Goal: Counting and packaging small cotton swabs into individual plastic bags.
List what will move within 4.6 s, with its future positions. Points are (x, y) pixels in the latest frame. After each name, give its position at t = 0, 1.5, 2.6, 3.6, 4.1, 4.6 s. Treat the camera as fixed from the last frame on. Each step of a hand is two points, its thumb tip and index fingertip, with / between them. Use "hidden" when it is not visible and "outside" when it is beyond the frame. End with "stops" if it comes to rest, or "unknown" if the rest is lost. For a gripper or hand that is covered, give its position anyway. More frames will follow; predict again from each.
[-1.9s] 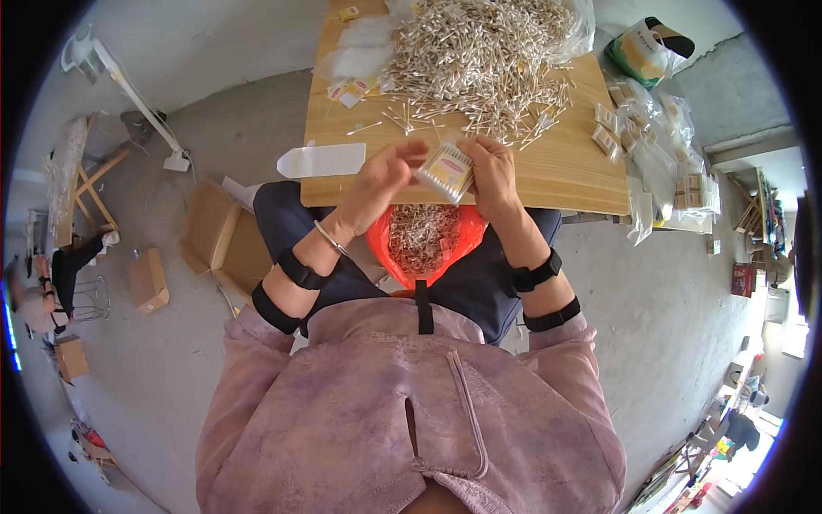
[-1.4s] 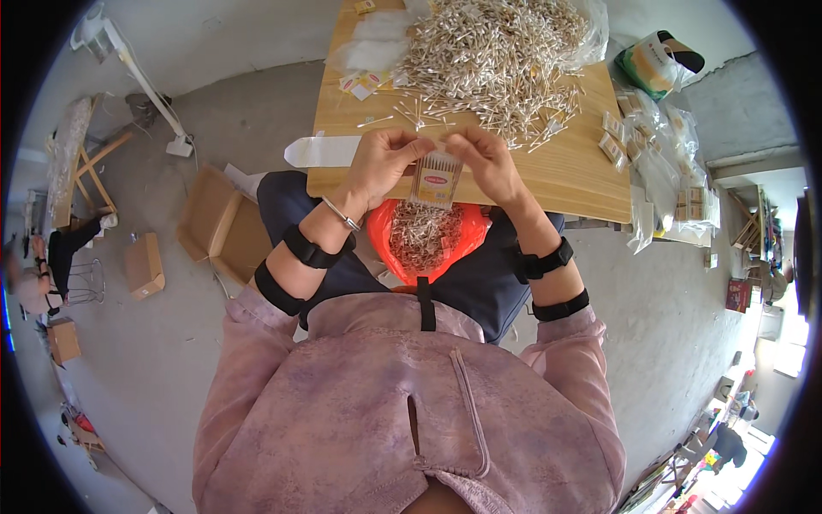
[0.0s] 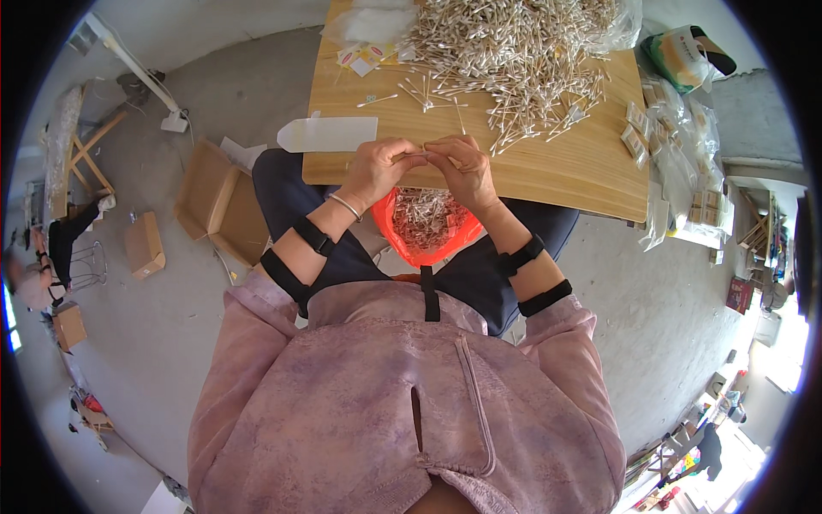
right hand: (430, 159)/(428, 151) (433, 154)/(435, 152) (450, 159)/(435, 141) stops

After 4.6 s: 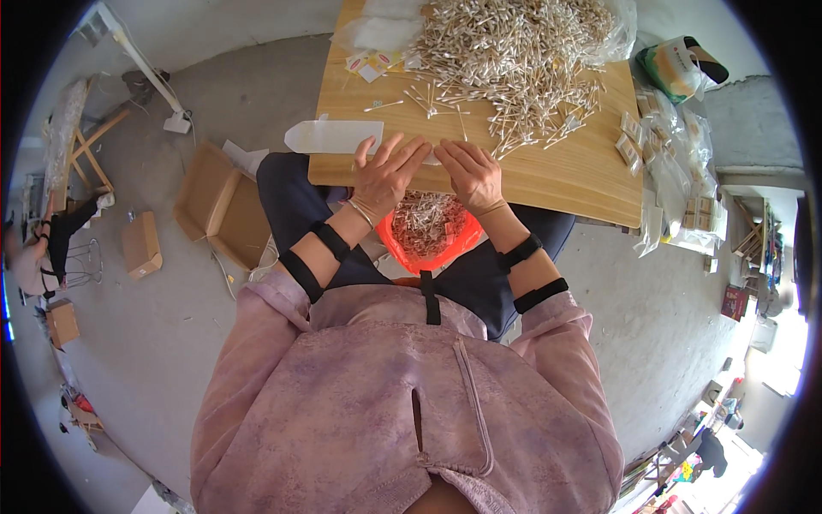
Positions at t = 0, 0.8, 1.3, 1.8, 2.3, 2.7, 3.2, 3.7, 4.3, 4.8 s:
small filled packet of cotton swabs: (432, 159) (430, 159) (428, 152) (438, 184) (436, 192) (438, 191) (445, 188) (453, 181) (445, 194) (454, 191)
left hand: (410, 164)/(426, 148) (407, 162)/(420, 144) (390, 154)/(388, 122) (438, 202)/(453, 166) (458, 218)/(467, 190) (458, 224)/(468, 198) (455, 215)/(460, 189) (453, 193)/(467, 174) (463, 223)/(472, 199) (452, 216)/(465, 187)
right hand: (453, 166)/(440, 149) (452, 163)/(438, 148) (455, 145)/(450, 135) (448, 155)/(434, 159) (448, 153)/(422, 156) (450, 155)/(422, 158) (451, 165)/(438, 171) (458, 151)/(439, 161) (456, 150)/(424, 156) (451, 160)/(436, 166)

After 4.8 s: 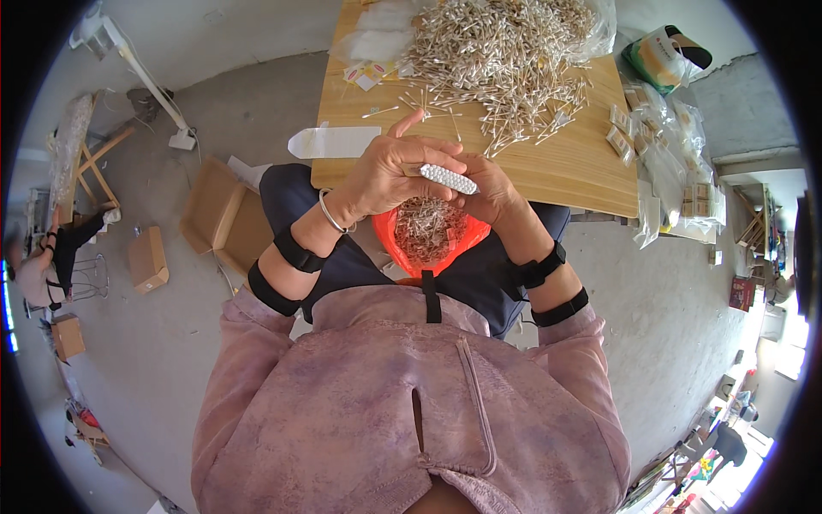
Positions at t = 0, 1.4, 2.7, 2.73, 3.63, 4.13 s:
small filled packet of cotton swabs: (448, 179) (614, 169) stops
small empty clear plastic bag: hidden hidden (380, 64) (376, 72) (368, 141) (336, 122)
left hand: (448, 205)/(459, 176) (400, 168)/(401, 167) (406, 141)/(410, 141) (396, 132)/(402, 132) (328, 119)/(337, 120) (330, 126)/(338, 129)
right hand: (446, 157)/(432, 163) (618, 178)/(627, 187) (402, 76)/(404, 77) (400, 83)/(403, 83) (364, 106)/(369, 114) (361, 114)/(358, 121)

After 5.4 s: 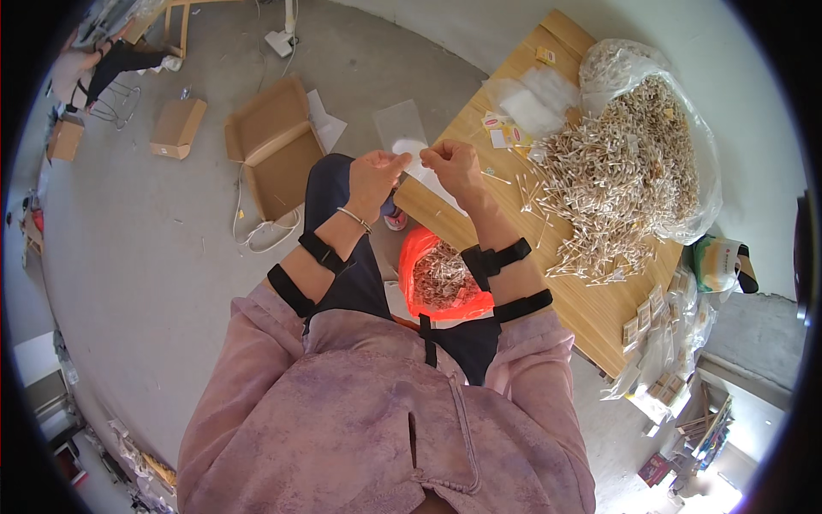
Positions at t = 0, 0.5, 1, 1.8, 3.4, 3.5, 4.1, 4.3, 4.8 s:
small empty clear plastic bag: (401, 131) (378, 125) (372, 123) (383, 141) (390, 144) stops
small bunch of wooden cotton swabs: hidden hidden hidden hidden (518, 188) (517, 190) (490, 204) (496, 213) (494, 210)
left hand: (405, 155)/(402, 160) (386, 148)/(385, 157) (382, 143)/(382, 152) (402, 155)/(406, 170) (472, 185)/(484, 164) (477, 183)/(489, 166) (482, 211)/(490, 192) (479, 219)/(491, 197) (484, 219)/(493, 183)
right hand: (423, 154)/(425, 159) (403, 136)/(402, 143) (397, 131)/(401, 131) (409, 144)/(413, 146) (514, 203)/(527, 201) (513, 203)/(526, 201) (495, 216)/(501, 209) (498, 242)/(523, 228) (529, 228)/(535, 228)

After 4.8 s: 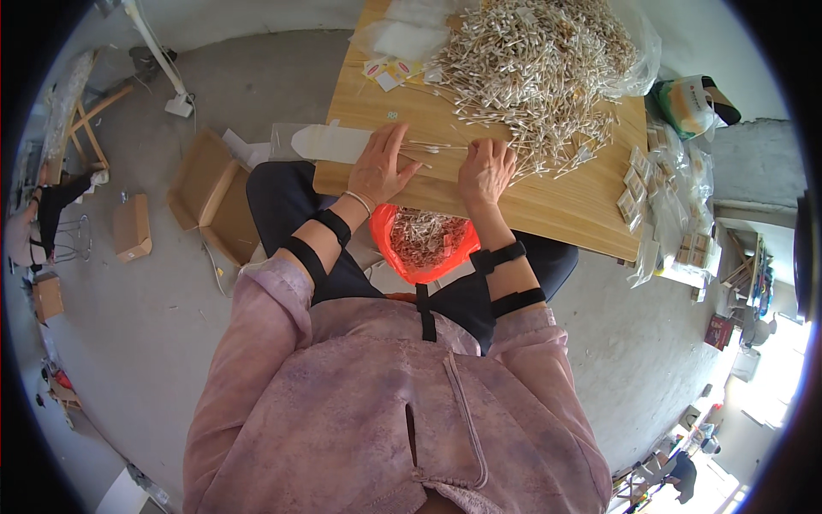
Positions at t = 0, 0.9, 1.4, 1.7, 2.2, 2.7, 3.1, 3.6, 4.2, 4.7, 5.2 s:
left hand: (416, 164)/(406, 125) (394, 154)/(397, 120) (402, 151)/(404, 125) (412, 158)/(408, 130) (414, 158)/(403, 123) (413, 173)/(411, 148) (415, 175)/(413, 154) (413, 172)/(411, 145) (413, 173)/(407, 142) (411, 161)/(390, 127) (423, 169)/(410, 133)
right hand: (469, 150)/(476, 146) (422, 169)/(425, 137) (441, 159)/(451, 133) (458, 154)/(460, 143) (437, 138)/(438, 131) (436, 126)/(440, 115) (431, 111)/(434, 107) (482, 134)/(477, 121) (439, 147)/(440, 133) (454, 146)/(453, 134) (465, 131)/(466, 124)

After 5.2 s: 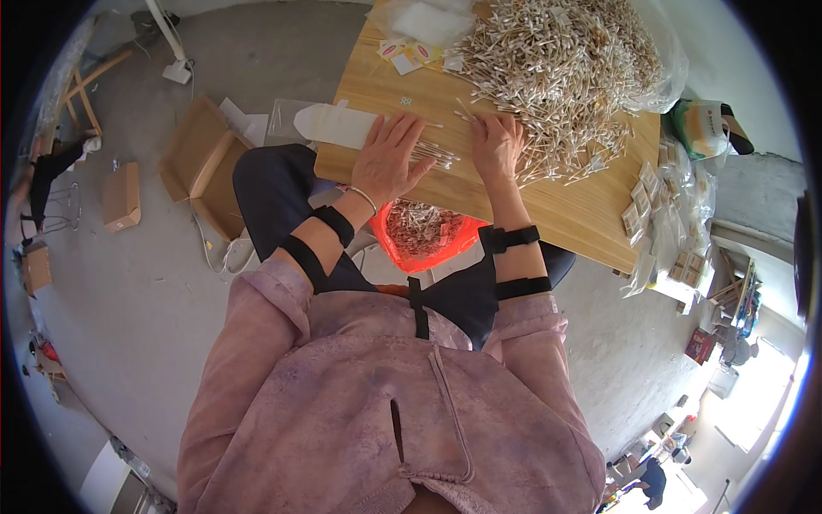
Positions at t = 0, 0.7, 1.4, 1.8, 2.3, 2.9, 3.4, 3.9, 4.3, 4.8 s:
small bunch of wooden cotton swabs: (433, 153) (432, 144) (430, 142) (423, 140) (431, 148) (422, 143) (411, 141) (416, 140) stops
left hand: (431, 160)/(421, 121) (422, 150)/(404, 111) (422, 150)/(405, 113) (421, 149)/(404, 111) (399, 132)/(391, 106) (404, 131)/(402, 106) (378, 120)/(390, 100) (387, 128)/(397, 108) stops
right hand: (477, 124)/(479, 117) (463, 115)/(458, 108) (455, 136)/(459, 132) (438, 130)/(439, 112) (466, 139)/(470, 123) (449, 131)/(446, 114) (390, 196)/(420, 145) (397, 190)/(417, 139) (391, 201)/(418, 149) (391, 198)/(418, 150)

